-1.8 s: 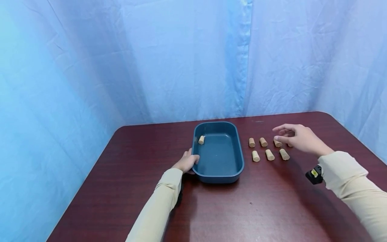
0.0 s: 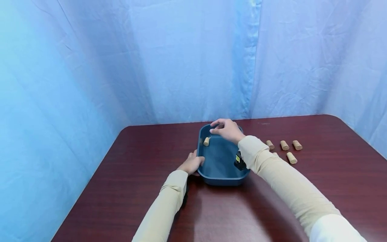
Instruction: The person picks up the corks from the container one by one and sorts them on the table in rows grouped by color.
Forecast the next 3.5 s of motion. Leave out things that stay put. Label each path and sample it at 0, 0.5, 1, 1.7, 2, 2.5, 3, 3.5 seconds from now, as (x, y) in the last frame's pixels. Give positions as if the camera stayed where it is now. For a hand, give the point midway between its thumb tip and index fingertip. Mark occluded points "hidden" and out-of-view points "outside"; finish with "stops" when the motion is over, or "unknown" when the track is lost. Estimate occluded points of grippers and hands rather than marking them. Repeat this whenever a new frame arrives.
right hand: (214, 128) (209, 135) (209, 139) (208, 143) stops

